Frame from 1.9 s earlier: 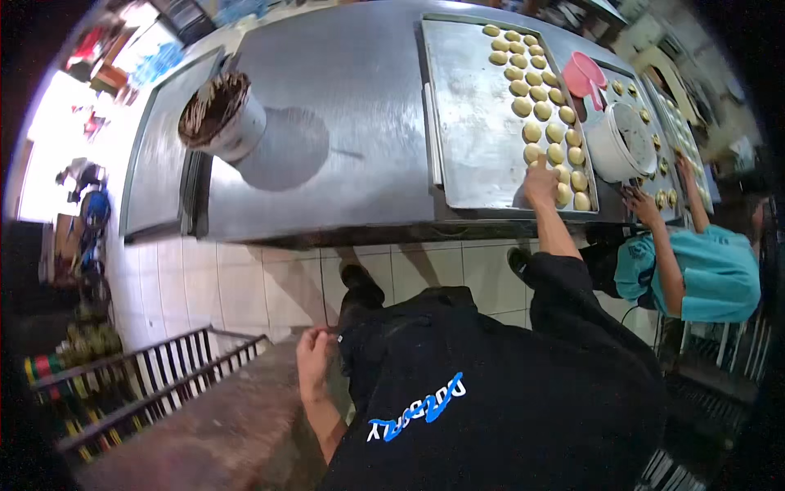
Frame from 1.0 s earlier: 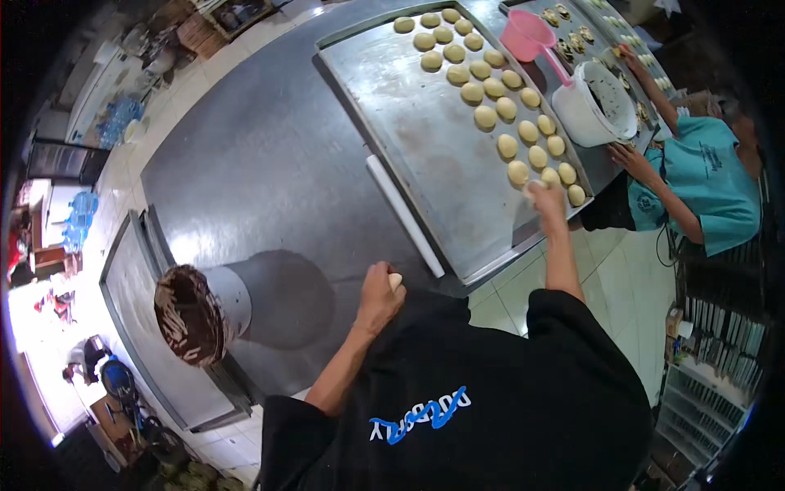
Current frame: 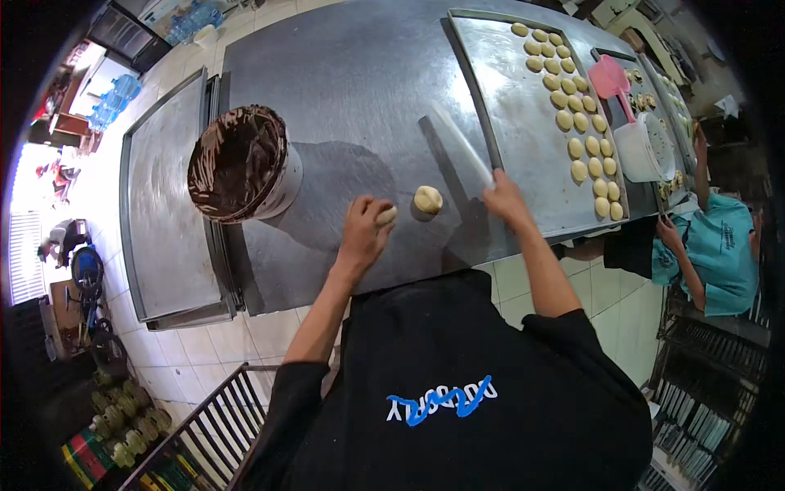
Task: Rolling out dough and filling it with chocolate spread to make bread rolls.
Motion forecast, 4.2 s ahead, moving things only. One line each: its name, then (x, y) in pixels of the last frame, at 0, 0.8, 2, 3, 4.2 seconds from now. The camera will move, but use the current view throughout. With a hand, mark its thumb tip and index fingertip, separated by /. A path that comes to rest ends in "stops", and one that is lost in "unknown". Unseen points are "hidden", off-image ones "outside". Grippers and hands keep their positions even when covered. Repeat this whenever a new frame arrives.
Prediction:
white rolling pin: (465, 149) (402, 186) (579, 182) (431, 176) (401, 245)
pale dough piece: (386, 216) (376, 206) hidden (343, 123) (343, 123)
pale dough piece: (428, 200) (423, 192) (445, 127) stops
left hand: (391, 225)/(387, 205) (368, 190)/(343, 167) (508, 39)/(498, 30) (388, 213)/(377, 200) (368, 266)/(358, 238)
right hand: (485, 185)/(492, 181) (426, 169)/(438, 135) (539, 208)/(534, 207) (417, 217)/(419, 217) (444, 258)/(443, 235)

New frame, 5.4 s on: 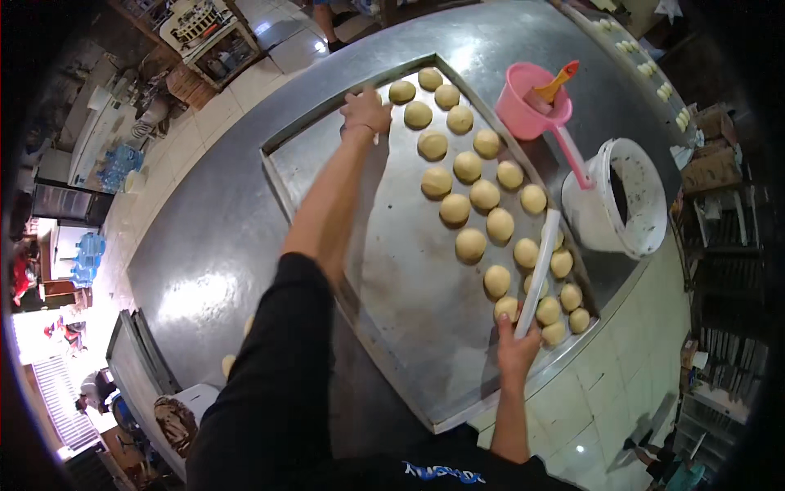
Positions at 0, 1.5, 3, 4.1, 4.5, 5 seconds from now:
white rolling pin: (536, 277) (329, 434) (484, 279) (334, 430) (341, 435) (327, 385)
pale dough piece: hidden (306, 437) (261, 369) stops
pale dough piece: (507, 309) (338, 418) (285, 298) stops
pale dough piece: hidden hidden hidden (319, 424) (317, 422) (300, 426)
pale dough piece: hidden hidden hidden (341, 423) (337, 415) (355, 433)
left hand: (381, 104)/(367, 92) (315, 440)/(292, 426) (374, 281)/(375, 267) (320, 430)/(295, 418) (331, 455)/(311, 441) (293, 429)/(285, 419)
right hand: (505, 316)/(518, 309) (347, 431)/(333, 408) (461, 329)/(467, 320) (349, 420)/(337, 399) (372, 434)/(364, 417) (349, 429)/(360, 414)

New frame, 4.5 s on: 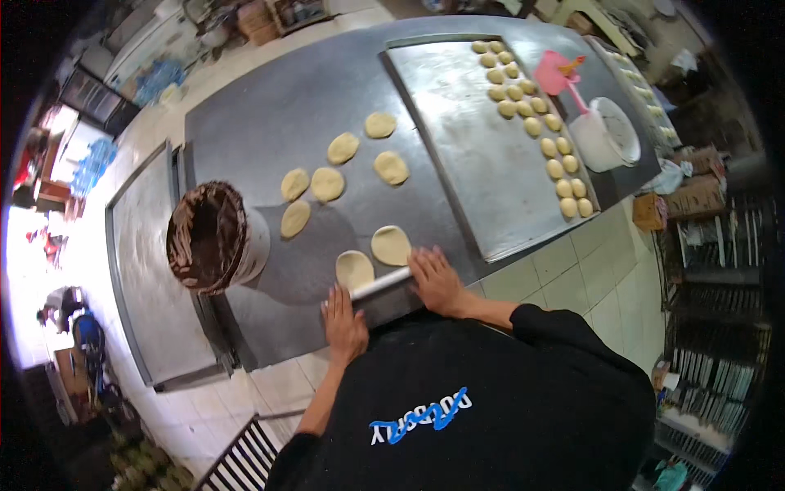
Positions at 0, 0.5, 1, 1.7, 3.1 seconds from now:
white rolling pin: (380, 284) (401, 196) (531, 151) (375, 220) (360, 157)
pale dough piece: (355, 270) (344, 257) (308, 118) stops
pale dough piece: (391, 245) (417, 249) (429, 186) stops
pale dough piece: hidden hidden (493, 94) (356, 266) (328, 232)
pale dough piece: hidden hidden hidden (393, 257) (388, 217)
left hand: (360, 314)/(341, 293) (347, 242)/(337, 237) (497, 95)/(491, 85) (340, 256)/(314, 222) (333, 242)/(326, 232)
right hand: (414, 286)/(413, 260) (412, 244)/(419, 242) (513, 177)/(508, 181) (412, 252)/(415, 238) (386, 212)/(393, 205)

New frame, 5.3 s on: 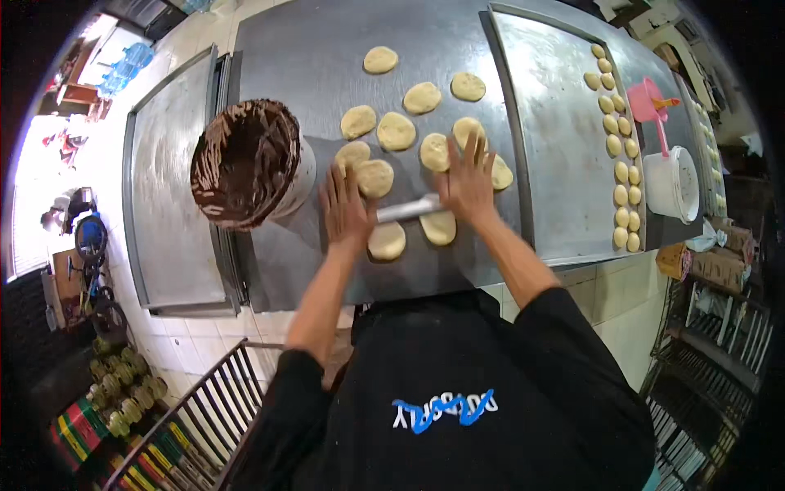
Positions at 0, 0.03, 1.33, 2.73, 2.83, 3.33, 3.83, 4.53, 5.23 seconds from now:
white rolling pin: (408, 209) (407, 201) (606, 232) (410, 207) (414, 217) (396, 215) (377, 183) (478, 178) (544, 227)
pale dough piece: (386, 238) (341, 81) stops
pale dough piece: (438, 223) (446, 200) stops
pale dough piece: hidden hidden hidden (378, 253) (381, 250) (381, 250) (375, 248) (251, 265) (409, 121)
pale dough piece: hidden hidden hidden (415, 241) (415, 241) (415, 241) (405, 236) (394, 220) (394, 220)
left hand: (377, 215)/(348, 189) (374, 196)/(345, 170) (488, 79)/(490, 69) (380, 245)/(363, 213) (368, 229)/(358, 196) (364, 199)/(340, 171) (362, 248)/(349, 236) (203, 271)/(231, 240) (405, 94)/(415, 88)
right hand: (437, 198)/(447, 165) (436, 185)/(448, 150) (576, 244)/(574, 244) (435, 249)/(442, 230) (441, 255)/(450, 231) (428, 178)/(457, 148) (416, 235)/(422, 221) (470, 228)/(479, 225) (514, 266)/(515, 263)

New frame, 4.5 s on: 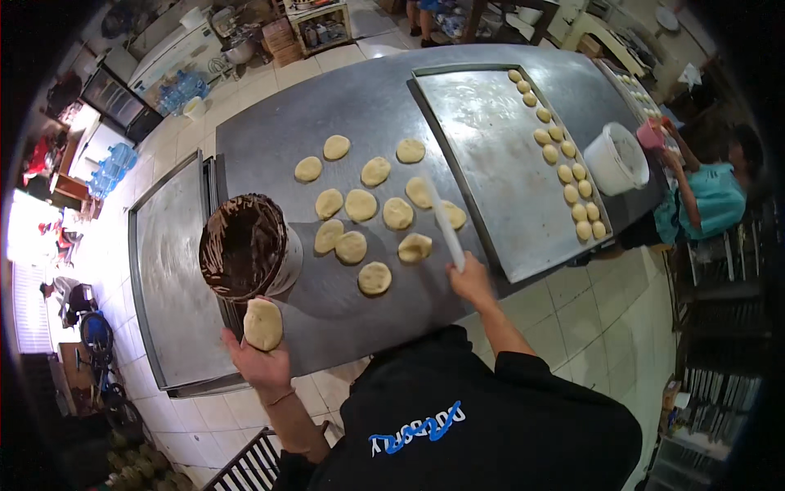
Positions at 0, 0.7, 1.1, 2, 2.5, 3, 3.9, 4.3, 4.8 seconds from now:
white rolling pin: (444, 223) (513, 249) (550, 255) (518, 156) (429, 245) (392, 315) (386, 290) (452, 236) (444, 234)
pale dough piece: (263, 324) (368, 187) (384, 133) stops
pale dough piece: hidden hidden hidden (351, 337) (384, 302) (372, 317) (373, 332) (226, 360) (103, 382)
pale dough piece: hidden hidden hidden (490, 214) (411, 302) (407, 310) (413, 329) (403, 291) (403, 291)
left hand: (221, 331)/(243, 304) (362, 164)/(370, 159) (450, 116)/(447, 106) (348, 336)/(351, 313) (383, 307)/(371, 290) (368, 324)/(354, 307) (359, 336)/(356, 326) (201, 378)/(205, 340) (97, 384)/(93, 361)
right hand: (448, 268)/(455, 263) (496, 290)/(497, 288) (531, 272)/(529, 274) (494, 209)/(491, 208) (408, 294)/(413, 295) (420, 314)/(420, 289) (413, 322)/(418, 311) (456, 283)/(457, 277) (280, 218)/(285, 202)

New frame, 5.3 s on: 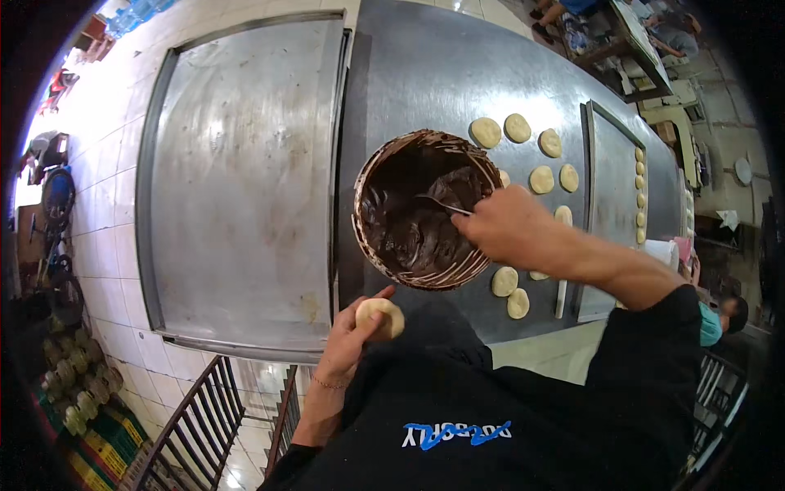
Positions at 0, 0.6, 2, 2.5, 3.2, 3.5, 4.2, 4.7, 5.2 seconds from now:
metal spoon: (446, 206) (429, 275) (631, 285) (463, 233) (412, 276) (484, 289) (605, 271) (547, 274) (435, 277)
pale dough piece: (491, 237) (491, 237) (491, 237) (489, 317) (337, 308) (458, 296) (504, 242) stops
pale dough piece: (504, 281) (504, 281) (504, 281) (504, 281) (504, 281) (504, 281) (504, 281) (362, 344) (385, 309)
pale dough piece: (380, 319) (389, 320) (445, 286) (463, 299) stops
left hand: (371, 309)/(383, 300) (389, 312)/(396, 296) (462, 268)/(439, 265) (479, 310)/(482, 301) (317, 310)/(328, 290) (401, 301)/(450, 266) (510, 255)/(492, 248) (344, 335)/(367, 328) (381, 304)/(385, 290)
right hand: (486, 227)/(476, 219) (473, 287)/(447, 271) (613, 309)/(614, 295) (501, 249)/(480, 238) (463, 297)/(438, 284) (530, 308)/(520, 295) (599, 303)/(601, 286) (460, 273)/(443, 264) (486, 309)/(463, 289)

